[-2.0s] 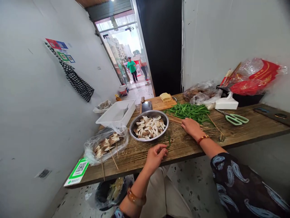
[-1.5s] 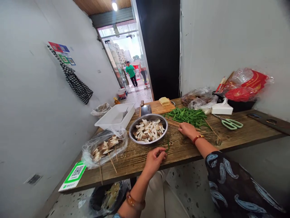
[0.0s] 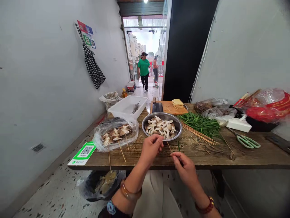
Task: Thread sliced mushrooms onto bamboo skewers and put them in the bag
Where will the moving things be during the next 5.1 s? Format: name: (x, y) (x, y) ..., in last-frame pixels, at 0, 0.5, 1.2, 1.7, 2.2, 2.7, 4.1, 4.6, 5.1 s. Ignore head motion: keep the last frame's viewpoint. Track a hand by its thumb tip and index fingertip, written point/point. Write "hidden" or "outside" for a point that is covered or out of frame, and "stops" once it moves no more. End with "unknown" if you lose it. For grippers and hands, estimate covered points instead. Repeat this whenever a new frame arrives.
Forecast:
bamboo skewer: (170, 150) (179, 140) (180, 141) (173, 158) (171, 161) (169, 164) (170, 165) (171, 159) (180, 156)
brown-capped mushroom slice: hidden hidden (164, 125) (161, 142) (168, 153) (167, 149) (172, 160) (176, 160) (183, 158)
left hand: (165, 138)/(165, 142) (166, 123)/(166, 122) (169, 124)/(165, 123) (160, 141)/(158, 143) (166, 154)/(167, 153) (164, 150)/(163, 151) (170, 157)/(171, 159) (174, 158)/(174, 160) (169, 125)/(168, 126)
right hand: (174, 156)/(171, 157) (181, 146)/(177, 148) (182, 147)/(178, 148) (178, 170)/(173, 170) (175, 169)/(170, 162) (174, 174)/(168, 164) (173, 171)/(169, 173) (176, 170)/(170, 168) (185, 166)/(179, 164)

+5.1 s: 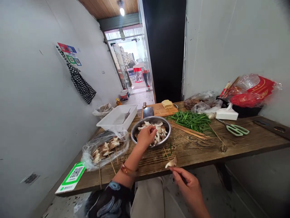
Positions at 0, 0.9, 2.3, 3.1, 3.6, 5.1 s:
bamboo skewer: (169, 160) (169, 160) (158, 173) stops
brown-capped mushroom slice: (172, 163) (172, 164) (162, 176) (161, 178) (161, 177) (159, 173)
small mushroom slice: (155, 128) (158, 124) (145, 161) (146, 161) (147, 162) (153, 168)
left hand: (156, 130)/(156, 131) (158, 127)/(157, 129) (146, 159)/(149, 162) (146, 163)/(143, 159) (147, 163)/(144, 161) (152, 164)/(154, 164)
right hand: (173, 171)/(169, 170) (175, 173)/(170, 170) (165, 186)/(160, 186) (164, 189)/(160, 187) (164, 188)/(160, 185) (162, 182)/(158, 182)

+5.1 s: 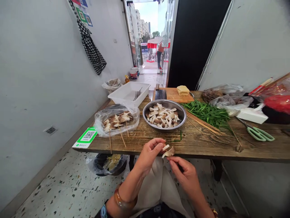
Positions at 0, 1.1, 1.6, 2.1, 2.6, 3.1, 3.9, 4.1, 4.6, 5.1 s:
bamboo skewer: (168, 154) (179, 144) (179, 144) (175, 144) (169, 149) (170, 149) (169, 153) (168, 153) (168, 152) (168, 149)
brown-capped mushroom slice: (169, 153) (183, 151) (183, 150) (179, 151) (173, 155) (174, 153) (173, 158) (173, 159) (172, 158) (172, 154)
small mushroom slice: (165, 148) (179, 148) (178, 147) (174, 147) (168, 152) (170, 151) (168, 157) (168, 158) (167, 155) (167, 152)
long mushroom slice: hidden hidden (167, 113) (171, 123) (166, 133) (171, 145) (164, 137) (164, 136) (165, 139) (167, 144)
left hand: (166, 144)/(166, 144) (169, 115)/(173, 116) (168, 117)/(168, 117) (170, 126)/(166, 124) (162, 132)/(162, 133) (169, 146)/(168, 146) (158, 135)/(158, 141) (158, 135)/(158, 141) (160, 138)/(160, 144) (158, 136)/(162, 138)
right hand: (171, 161)/(167, 161) (185, 157)/(179, 157) (184, 157)/(179, 156) (180, 158)/(174, 158) (174, 162)/(169, 162) (175, 161)/(171, 160) (174, 167)/(170, 167) (174, 168)/(170, 168) (173, 166)/(169, 165) (172, 163)/(168, 162)

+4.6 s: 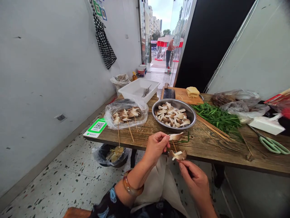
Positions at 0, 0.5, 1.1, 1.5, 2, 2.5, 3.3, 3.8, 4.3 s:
bamboo skewer: (176, 151) (176, 148) (176, 147) (181, 147) (189, 145) (188, 144) (188, 144) (183, 146) (175, 149)
brown-capped mushroom slice: (180, 157) (180, 154) (180, 152) (184, 155) (191, 150) (191, 151) (192, 153) (187, 155) (179, 158)
small mushroom slice: (175, 154) (175, 151) (176, 149) (181, 152) (186, 148) (185, 148) (185, 150) (180, 153) (173, 157)
long mushroom slice: (176, 137) (178, 143) (181, 141) (188, 147) (192, 144) (191, 144) (191, 146) (186, 147) (179, 151)
slender mushroom slice: hidden hidden hidden hidden hidden hidden (176, 111) (172, 123) (163, 131)
left hand: (171, 136)/(169, 142) (169, 134)/(172, 137) (178, 140)/(177, 142) (185, 146)/(184, 151) (179, 116)/(179, 117) (178, 113)/(178, 113) (183, 113)/(178, 110) (171, 127)/(170, 123) (166, 135)/(165, 128)
right hand: (181, 165)/(176, 164) (180, 162)/(176, 161) (181, 163)/(176, 160) (185, 160)/(180, 160) (193, 157)/(188, 155) (193, 157)/(188, 156) (193, 159)/(188, 157) (188, 162)/(183, 160) (181, 165)/(177, 164)

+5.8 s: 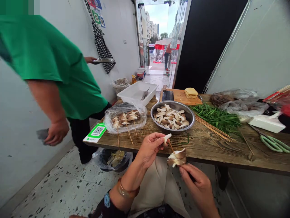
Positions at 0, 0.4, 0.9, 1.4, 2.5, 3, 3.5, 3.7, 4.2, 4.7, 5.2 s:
bamboo skewer: (174, 153) (174, 154) (172, 152) (173, 151) (185, 147) (186, 148) (184, 147) (183, 146) (177, 149) (176, 150) (176, 151)
brown-capped mushroom slice: (179, 162) (178, 162) (177, 160) (177, 158) (188, 156) (190, 157) (188, 156) (186, 156) (181, 158) stops
small mushroom slice: (173, 160) (172, 161) (170, 159) (171, 157) (182, 154) (183, 155) (181, 155) (180, 154) (174, 157) stops
long mushroom slice: (178, 155) (178, 154) (178, 153) (178, 151) (190, 150) (191, 151) (189, 150) (188, 149) (183, 151) (181, 153) (182, 153)
slender mushroom slice: (166, 139) (169, 144) (170, 149) (173, 148) (182, 146) (183, 147) (181, 146) (180, 145) (174, 147) stops
broad pale mushroom slice: hidden hidden hidden hidden hidden (171, 112) (168, 113) (170, 118) (172, 129) (171, 130) (173, 134)
left hand: (166, 139)/(166, 138) (168, 144)/(168, 143) (167, 141)/(171, 143) (177, 146)/(174, 148) (170, 118)/(168, 118) (172, 116)/(171, 116) (175, 113)/(173, 113) (173, 116)/(171, 115) (169, 132)/(167, 129) (169, 134)/(167, 131) (171, 138)/(170, 138)
right hand: (181, 169)/(176, 170) (180, 168)/(176, 170) (177, 165)/(174, 166) (179, 165)/(175, 162) (191, 164)/(186, 160) (192, 165)/(187, 161) (190, 165)/(185, 161) (189, 164)/(184, 160) (183, 167)/(179, 164) stops

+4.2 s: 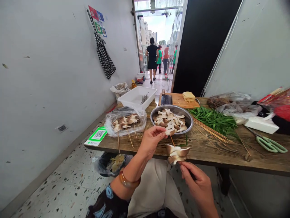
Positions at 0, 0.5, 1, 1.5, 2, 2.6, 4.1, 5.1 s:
bamboo skewer: (176, 150) (174, 151) (175, 152) (177, 152) (177, 153) (175, 154) (182, 148) (177, 150)
small mushroom slice: (173, 159) (172, 160) (172, 160) (174, 158) (174, 159) (172, 160) (178, 155) (174, 157)
long mushroom slice: (181, 153) (180, 154) (180, 155) (182, 153) (182, 153) (180, 154) (187, 151) (182, 151)
slender mushroom slice: (173, 149) (172, 150) (172, 151) (175, 151) (175, 150) (174, 152) (180, 147) (176, 149)
broad pale mushroom slice: (170, 131) (169, 132) (171, 135) (177, 143) (177, 143) (174, 144) (184, 142) (178, 144)
left hand: (168, 133)/(165, 131) (168, 135)/(165, 133) (169, 140)/(169, 139) (175, 147)/(174, 145) (176, 145)/(175, 143) (172, 141)/(170, 143) (183, 140)/(182, 141) (180, 142)/(179, 144)
right hand: (182, 167)/(178, 165) (181, 169)/(177, 167) (181, 168)/(177, 167) (182, 166)/(178, 164) (182, 166)/(178, 164) (181, 169)/(177, 167) (187, 164)/(182, 161) (183, 166)/(179, 162)

